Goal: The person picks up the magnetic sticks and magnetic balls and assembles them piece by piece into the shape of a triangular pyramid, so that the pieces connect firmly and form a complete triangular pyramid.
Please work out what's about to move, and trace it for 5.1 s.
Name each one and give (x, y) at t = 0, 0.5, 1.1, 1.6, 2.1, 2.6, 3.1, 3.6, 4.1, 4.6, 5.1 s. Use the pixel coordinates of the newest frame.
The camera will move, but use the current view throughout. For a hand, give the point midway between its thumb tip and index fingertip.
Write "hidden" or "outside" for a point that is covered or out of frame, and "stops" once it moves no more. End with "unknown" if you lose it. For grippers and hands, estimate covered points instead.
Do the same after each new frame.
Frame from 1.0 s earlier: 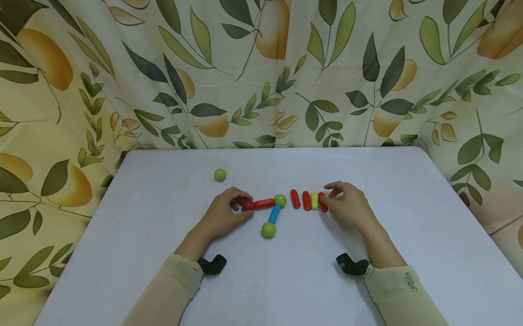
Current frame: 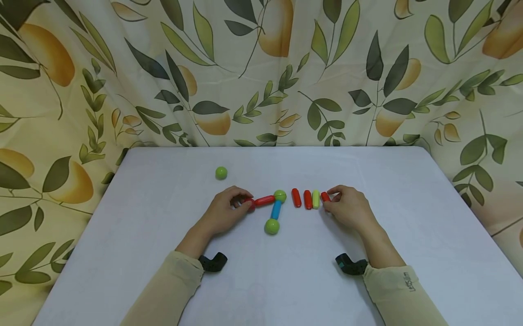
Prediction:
magnetic ball-and-stick frame: (269, 206) (269, 205) (271, 207) (272, 209) (272, 208) (273, 209) (274, 210) (274, 210) (273, 211) (275, 216) (274, 217)
red magnetic stick: (325, 198) (326, 192) (306, 190) (293, 198) (280, 210) (274, 219) (273, 222) (273, 223) (272, 222) (274, 226) (272, 227)
left hand: (261, 201) (260, 201) (263, 205) (265, 210) (269, 214) (271, 216) (271, 219) (269, 216) (269, 217) stops
right hand: (335, 199) (335, 193) (316, 192) (301, 199) (289, 212) (282, 220) (280, 223) (281, 224) (280, 225) (317, 194) (329, 201)

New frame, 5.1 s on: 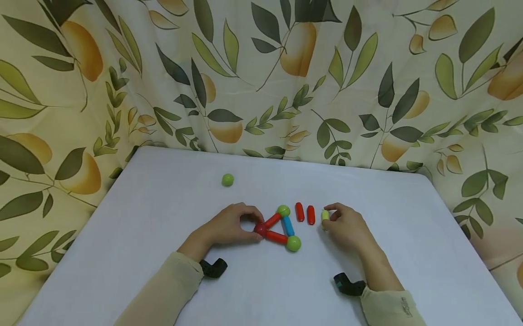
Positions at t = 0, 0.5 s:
yellow-green magnetic stick: (325, 216) (318, 206)
right hand: (333, 216) (326, 207)

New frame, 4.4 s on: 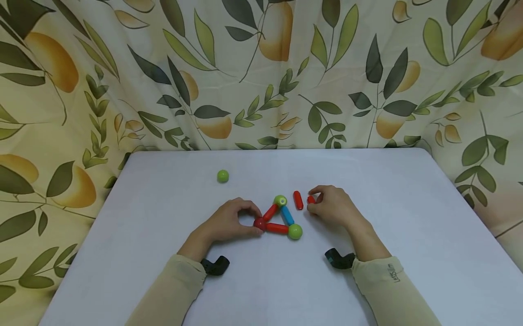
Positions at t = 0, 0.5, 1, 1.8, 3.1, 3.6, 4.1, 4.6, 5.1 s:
red magnetic stick: (311, 201) (311, 199) (312, 195) (309, 192) (297, 197) (286, 207) (270, 216) stops
right hand: (319, 200) (320, 200) (320, 196) (316, 193) (303, 202) (292, 211) (280, 218) stops

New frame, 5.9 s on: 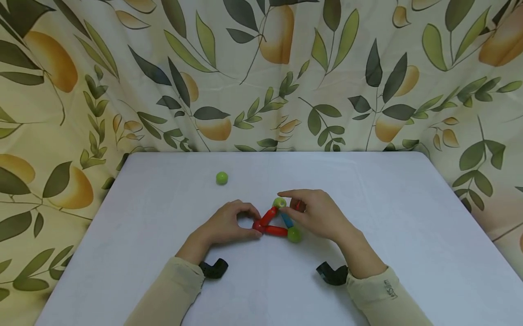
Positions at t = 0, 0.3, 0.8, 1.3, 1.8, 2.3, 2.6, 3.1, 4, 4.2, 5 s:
right hand: (288, 205) (289, 206) (287, 205) (291, 205) (299, 202) (302, 207) (306, 200) (304, 202) (311, 200) (311, 200) (306, 200)

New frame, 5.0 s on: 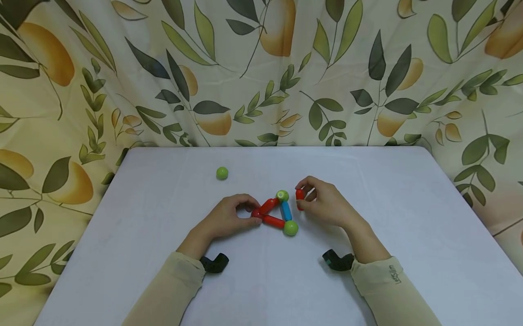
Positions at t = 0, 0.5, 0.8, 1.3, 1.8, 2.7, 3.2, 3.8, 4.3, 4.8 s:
red magnetic stick: (300, 194) (296, 197) (294, 200) (291, 205) (286, 209) (284, 210) (284, 209) (284, 210) (284, 208) (284, 206)
right hand: (307, 196) (302, 200) (300, 202) (297, 207) (292, 211) (293, 216) (293, 216) (293, 217) (298, 219) (300, 215)

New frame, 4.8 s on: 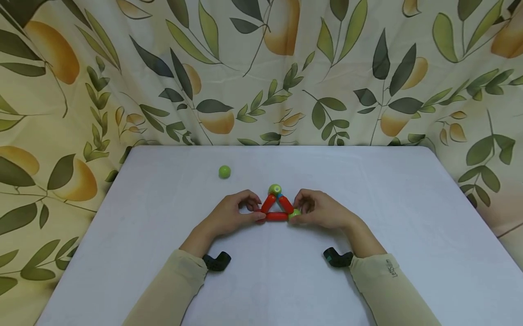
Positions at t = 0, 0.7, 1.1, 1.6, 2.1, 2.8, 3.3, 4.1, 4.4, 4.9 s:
green magnetic ball: (225, 172) (225, 172) (225, 172) (225, 172) (225, 172) (224, 177) (225, 181) (229, 181) (230, 180) (234, 179)
left hand: (272, 210) (272, 208) (271, 206) (244, 179) (237, 172) (238, 177) (240, 179) (242, 178) (243, 178) (245, 175)

